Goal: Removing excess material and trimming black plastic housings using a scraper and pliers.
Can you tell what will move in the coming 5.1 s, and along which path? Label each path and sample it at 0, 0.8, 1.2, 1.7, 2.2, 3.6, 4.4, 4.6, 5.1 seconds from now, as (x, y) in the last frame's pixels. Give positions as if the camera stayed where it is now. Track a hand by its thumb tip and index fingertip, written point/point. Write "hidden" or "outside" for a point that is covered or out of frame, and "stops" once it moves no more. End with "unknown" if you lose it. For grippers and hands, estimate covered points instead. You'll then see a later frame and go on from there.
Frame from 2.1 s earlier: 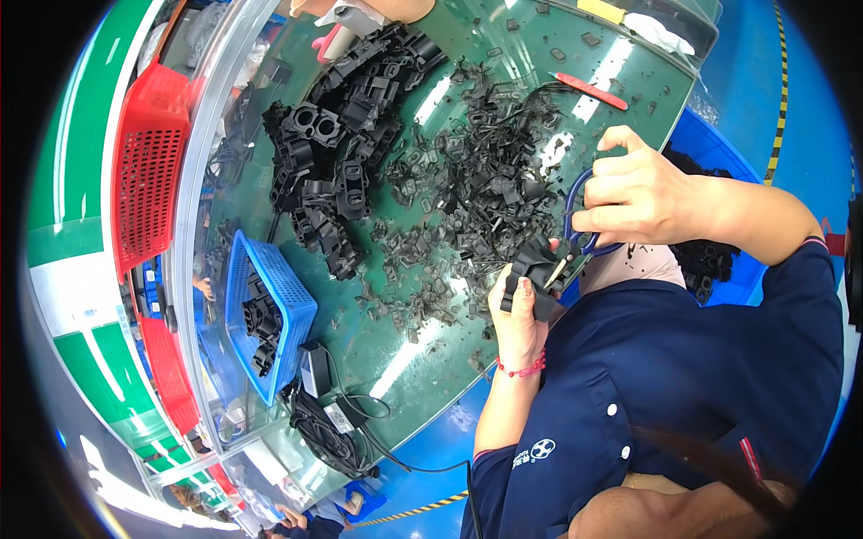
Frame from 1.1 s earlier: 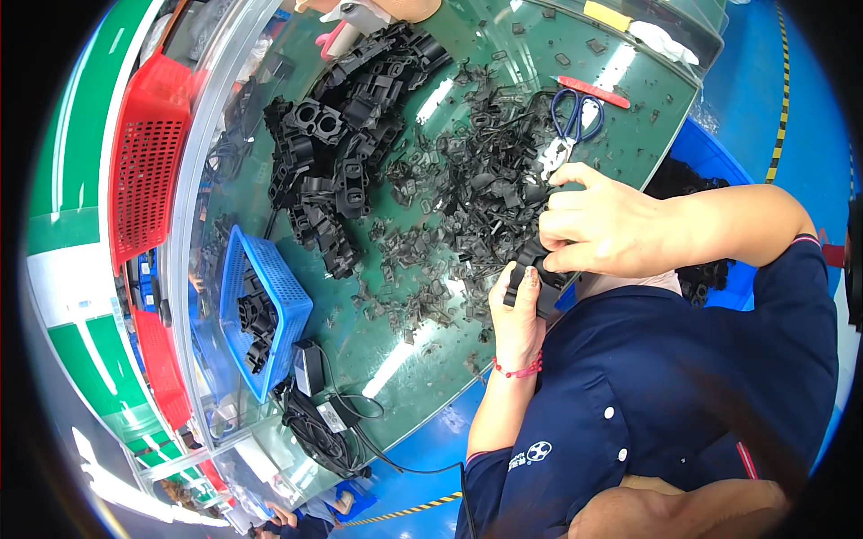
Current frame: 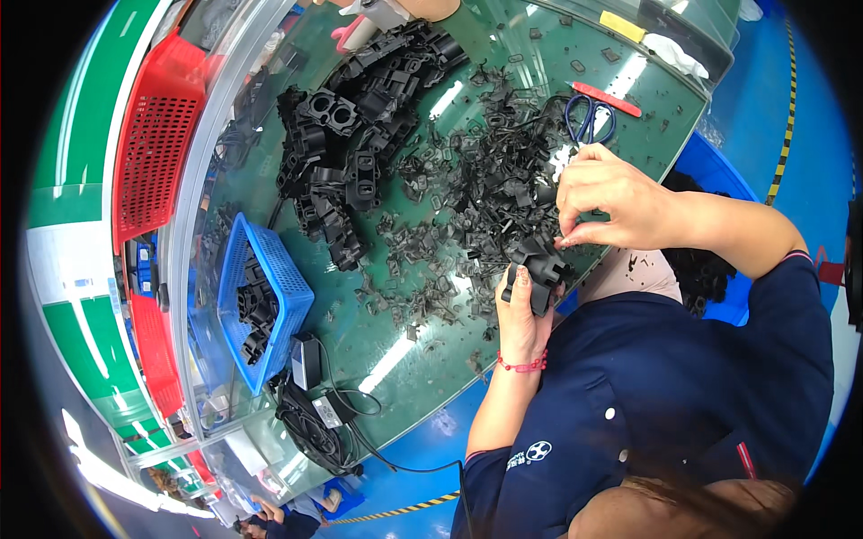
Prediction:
blue-handled scissors: (584, 133) (584, 133) (584, 133) (584, 138) (563, 234) (575, 220) (571, 232) stops
left hand: (520, 267)/(537, 251) (524, 279)/(525, 243) (517, 271)/(525, 254) (510, 273)/(525, 248) (519, 278)/(530, 267) (519, 277)/(534, 258) stops
right hand: (571, 248)/(575, 233) (630, 114)/(621, 99) (605, 116)/(590, 110) (607, 145)/(588, 130) (591, 226)/(589, 213) (604, 227)/(584, 206) (597, 221)/(596, 216) (597, 220)/(596, 217) (597, 230)/(585, 216)

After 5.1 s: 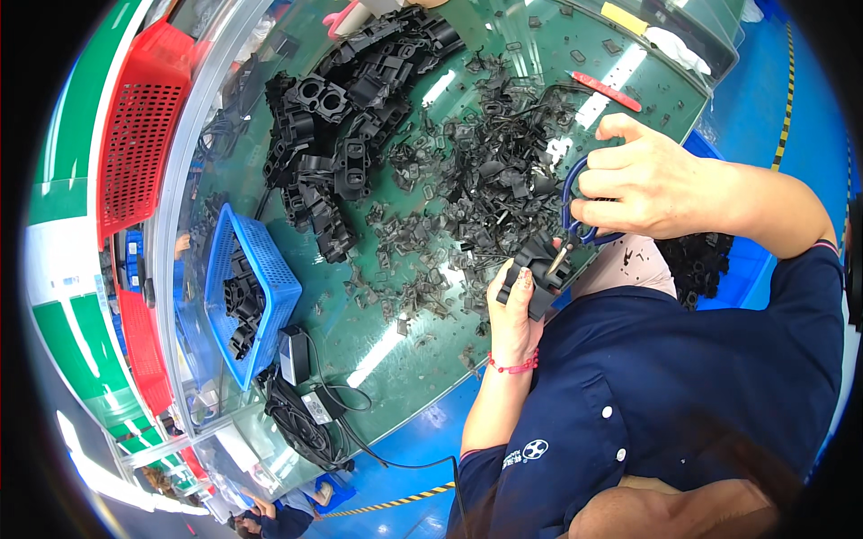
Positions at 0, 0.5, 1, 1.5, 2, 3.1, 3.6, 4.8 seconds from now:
blue-handled scissors: (576, 225) (577, 230) (577, 223) (579, 225) (581, 226) (588, 139) stops
right hand: (598, 224)/(587, 209) (601, 231)/(593, 211) (601, 215)/(602, 206) (604, 209)/(602, 211) (599, 222)/(601, 211) (581, 265)/(581, 256) (576, 264)/(574, 258) (576, 211)/(565, 200)

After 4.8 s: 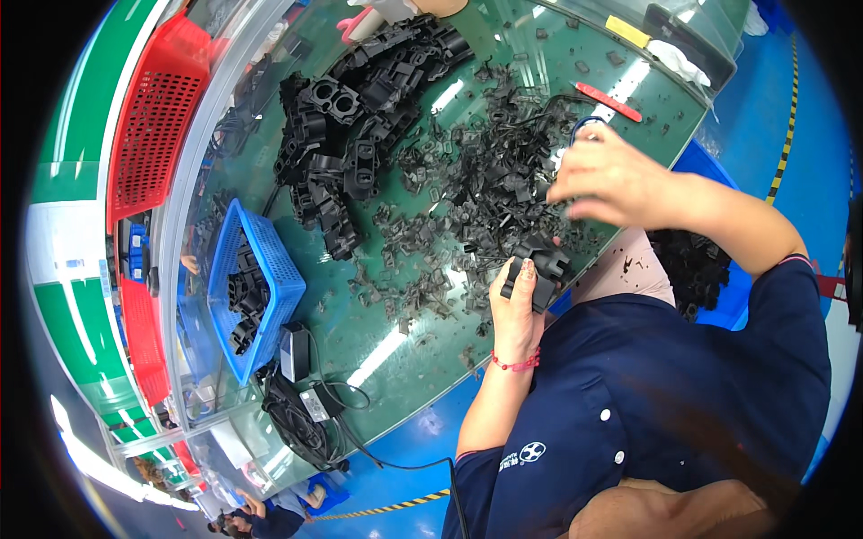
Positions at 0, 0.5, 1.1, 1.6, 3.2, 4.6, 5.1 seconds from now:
black plastic housing: (537, 272) (523, 279) (534, 279) (535, 280) (533, 281) (534, 280) (523, 260)
blue-handled scissors: (585, 136) (585, 143) (572, 218) (577, 219) (584, 219) (595, 156) (590, 151)
left hand: (523, 264)/(538, 251) (514, 267)/(523, 253) (525, 273)/(533, 258) (522, 276)/(532, 264) (516, 272)/(534, 253) (522, 273)/(536, 251) (513, 276)/(527, 236)
right hand: (576, 215)/(565, 204) (604, 140)/(588, 130) (603, 232)/(598, 213) (598, 228)/(586, 215) (606, 233)/(590, 208) (604, 164)/(598, 148) (582, 264)/(546, 216)

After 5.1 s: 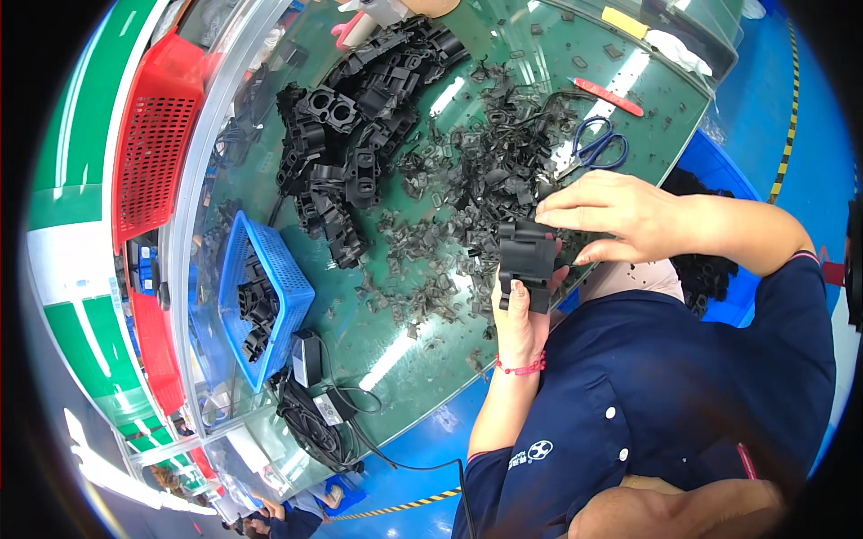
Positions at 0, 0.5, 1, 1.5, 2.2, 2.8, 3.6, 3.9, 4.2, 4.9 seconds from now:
blue-handled scissors: (591, 151) (591, 151) (586, 152) (588, 138) (564, 222) (560, 218) (560, 213) (576, 222) (584, 238) (583, 240)
left hand: (515, 281)/(529, 239) (493, 285)/(515, 239) (490, 282)/(506, 232) (497, 295)/(494, 234) (521, 301)/(494, 249) (526, 307)/(498, 253) (522, 303)/(505, 248) (545, 292)/(495, 251) stops
right hand: (585, 267)/(546, 221) (580, 259)/(546, 237) (611, 155)/(602, 139) (612, 143)/(593, 128) (589, 225)/(575, 208) (589, 205)/(573, 202) (588, 202)/(576, 197) (603, 230)/(585, 202) (609, 249)/(594, 223) (607, 250)/(595, 226)

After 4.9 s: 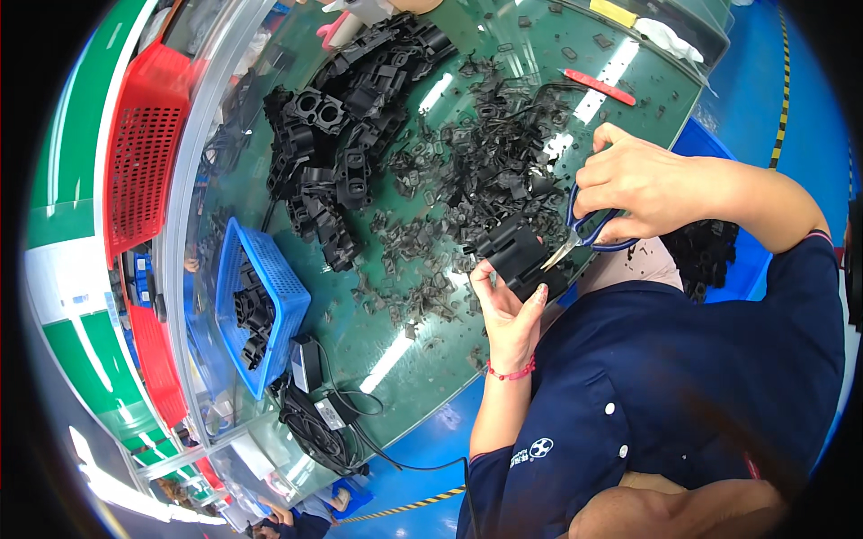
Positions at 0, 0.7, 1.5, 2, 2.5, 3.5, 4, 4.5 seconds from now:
black plastic housing: (522, 260) (525, 263) (518, 260) (512, 255) (521, 248) (531, 256) (533, 277) (524, 268)
blue-handled scissors: (580, 233) (580, 240) (587, 208) (585, 166) stops
red scraper knife: (599, 86) (599, 86) (599, 86) (599, 86) (599, 86) (599, 81) (595, 41) (559, 105)
left hand: (547, 288)/(496, 251) (548, 286)/(500, 248) (544, 284)/(496, 245) (527, 274)/(495, 244) (549, 275)/(501, 250) (530, 289)/(520, 240) (499, 307)/(527, 256) (483, 285)/(502, 239)
right hand: (605, 242)/(591, 219) (602, 251)/(590, 227) (606, 218)/(591, 199) (594, 171)/(581, 151) (561, 256)/(550, 254) (604, 85)/(587, 62) (600, 44)/(594, 35) (594, 93)/(576, 101)

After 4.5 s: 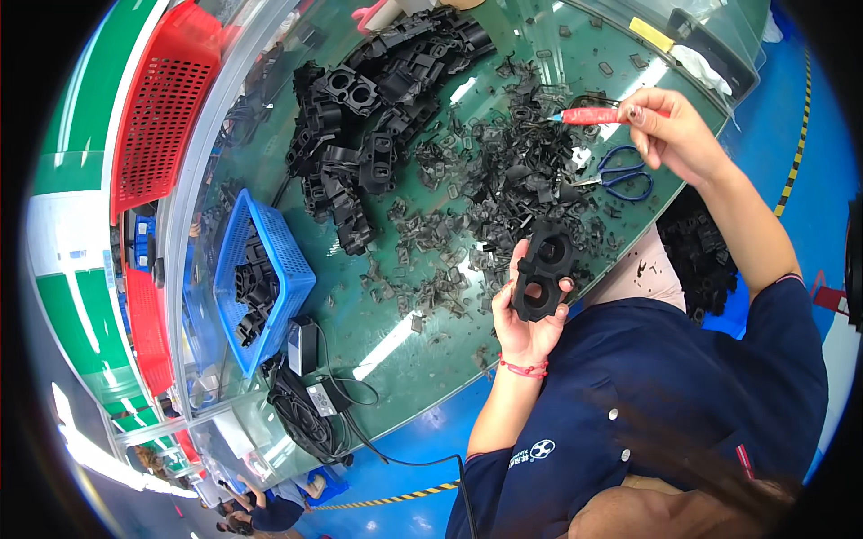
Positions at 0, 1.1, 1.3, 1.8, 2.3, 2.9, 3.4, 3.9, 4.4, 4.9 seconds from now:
black plastic housing: (542, 271) (530, 264) (529, 264) (527, 286) (537, 297) (543, 290) (545, 296) (547, 288) (552, 284) (543, 299)
red scraper knife: (600, 116) (639, 183) (632, 181) (627, 245) (632, 241) (604, 226) (606, 213) (579, 227) (568, 238) (567, 203)
left hand: (500, 283)/(523, 240) (480, 298)/(532, 242) (485, 302)/(528, 243) (515, 324)/(510, 247) (528, 327)/(540, 260) (575, 301)/(525, 264) (553, 300)/(544, 274) (573, 293)/(529, 274) (583, 292)/(531, 272) (552, 291)/(537, 274)
right hand: (633, 110)/(614, 115) (641, 170)/(614, 175) (628, 171)/(592, 171) (599, 265)/(581, 257) (597, 269)/(574, 253) (565, 261)/(551, 259) (571, 231)/(556, 223) (568, 258)/(560, 257) (565, 265)/(567, 258) (559, 250)/(563, 253)

